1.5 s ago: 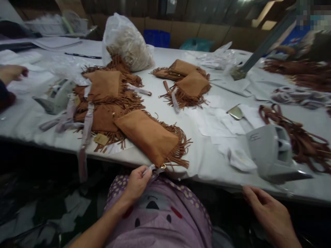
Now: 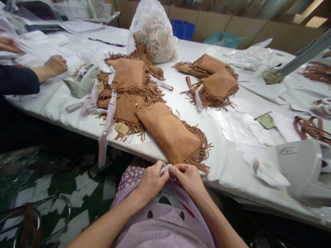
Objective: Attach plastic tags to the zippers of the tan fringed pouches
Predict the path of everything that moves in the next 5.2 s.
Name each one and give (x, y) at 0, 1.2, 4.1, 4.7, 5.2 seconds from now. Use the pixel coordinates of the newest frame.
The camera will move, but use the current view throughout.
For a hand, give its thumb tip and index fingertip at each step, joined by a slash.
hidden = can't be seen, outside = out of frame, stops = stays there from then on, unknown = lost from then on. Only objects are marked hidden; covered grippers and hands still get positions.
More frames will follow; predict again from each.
tan fringed pouch: (170, 132) (167, 131) (123, 70) stops
tan fringed pouch: (220, 83) (220, 83) (220, 83) (222, 79) (221, 76)
left hand: (166, 169)/(166, 169) (172, 161)/(168, 171) (183, 104)/(184, 108) (184, 110)/(187, 112) (185, 111)/(187, 113)
right hand: (170, 166)/(168, 172) (170, 164)/(168, 160) (234, 117)/(233, 116) (223, 90)/(225, 96) unknown

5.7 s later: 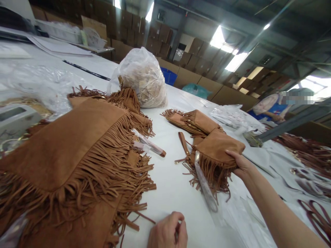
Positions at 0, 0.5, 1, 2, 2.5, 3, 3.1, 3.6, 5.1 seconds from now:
tan fringed pouch: (220, 148) (224, 161) hidden hidden hidden hidden hidden hidden hidden
left hand: (179, 221)/(184, 223) (169, 203)/(159, 185) unknown
right hand: (223, 153)/(222, 149) (238, 155)/(238, 147) unknown

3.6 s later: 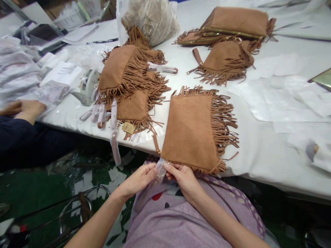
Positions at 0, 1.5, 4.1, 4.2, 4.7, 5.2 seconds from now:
tan fringed pouch: (191, 132) (190, 132) hidden (197, 124) stops
left hand: (160, 168)/(165, 176) (157, 185)/(164, 175) unknown
right hand: (164, 164)/(164, 171) (155, 167)/(160, 177) outside (280, 200)/(274, 198) (167, 168)/(170, 177) (168, 167)/(171, 172)

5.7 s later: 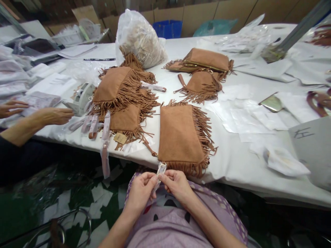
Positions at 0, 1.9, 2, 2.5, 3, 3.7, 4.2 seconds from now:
tan fringed pouch: (180, 135) (180, 141) (185, 142) (181, 138) (176, 133) (171, 136) (174, 136)
small white packet: (285, 162) (285, 162) (285, 162) (285, 162) (285, 162) (295, 167) (294, 160)
left hand: (157, 175)/(159, 178) (163, 163)/(158, 159) (165, 162)/(160, 160) (170, 161)/(170, 161) (179, 159)/(180, 156) (179, 164)/(179, 161) (180, 162)/(181, 161)

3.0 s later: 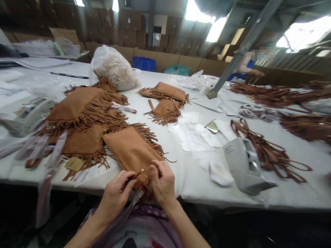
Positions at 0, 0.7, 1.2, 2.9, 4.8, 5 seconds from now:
small white packet: (221, 174) (221, 174) (219, 169) (15, 124) (84, 140) (212, 169)
right hand: (149, 166)/(149, 160) (217, 174)/(240, 170) (212, 167)/(233, 158) (14, 128)/(6, 126) (92, 145)/(73, 127) (203, 172)/(210, 158)

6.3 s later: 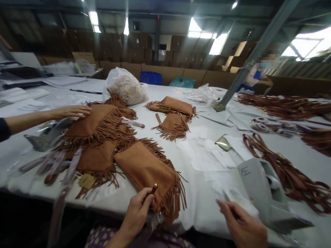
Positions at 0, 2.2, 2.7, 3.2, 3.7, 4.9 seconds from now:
right hand: (219, 201)/(218, 204) (227, 156)/(226, 160) (211, 153)/(210, 157) (216, 155)/(216, 159) (216, 151)/(217, 153) (213, 148)/(212, 152)

